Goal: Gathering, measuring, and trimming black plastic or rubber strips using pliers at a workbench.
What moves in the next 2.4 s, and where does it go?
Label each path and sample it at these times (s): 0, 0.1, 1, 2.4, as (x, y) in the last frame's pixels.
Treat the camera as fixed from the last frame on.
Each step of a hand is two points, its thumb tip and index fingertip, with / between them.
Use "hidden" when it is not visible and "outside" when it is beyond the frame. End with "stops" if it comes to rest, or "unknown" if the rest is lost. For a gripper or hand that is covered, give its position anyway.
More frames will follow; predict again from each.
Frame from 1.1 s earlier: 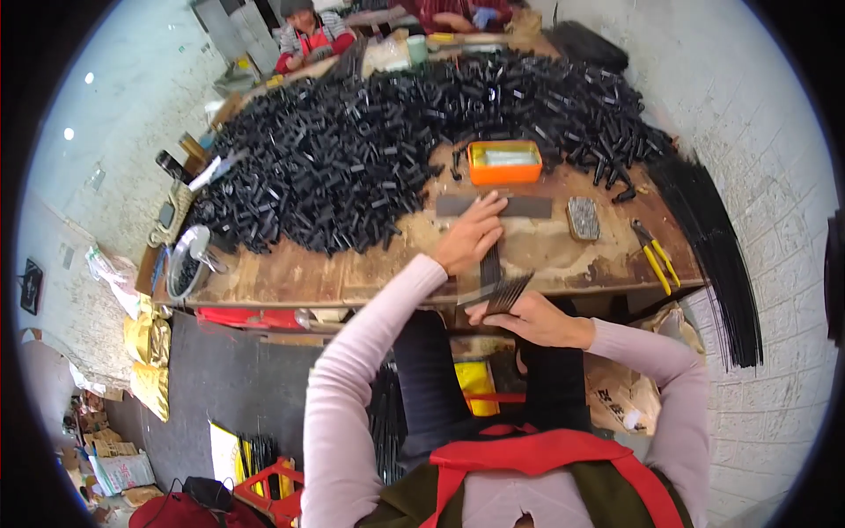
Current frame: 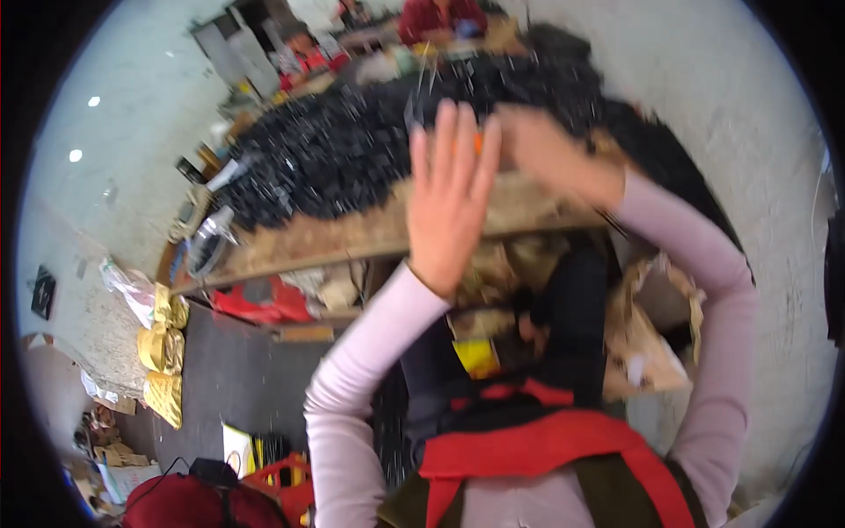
bundle of thin black strips: (531, 173) (539, 166) (492, 272) (480, 263)
left hand: (470, 173)/(487, 129) (473, 198)/(483, 149) (477, 361)/(481, 338) (392, 119)/(383, 118)
right hand: (490, 141)/(491, 130) (498, 67)/(497, 100) (488, 282)/(482, 280) (474, 266)/(467, 261)

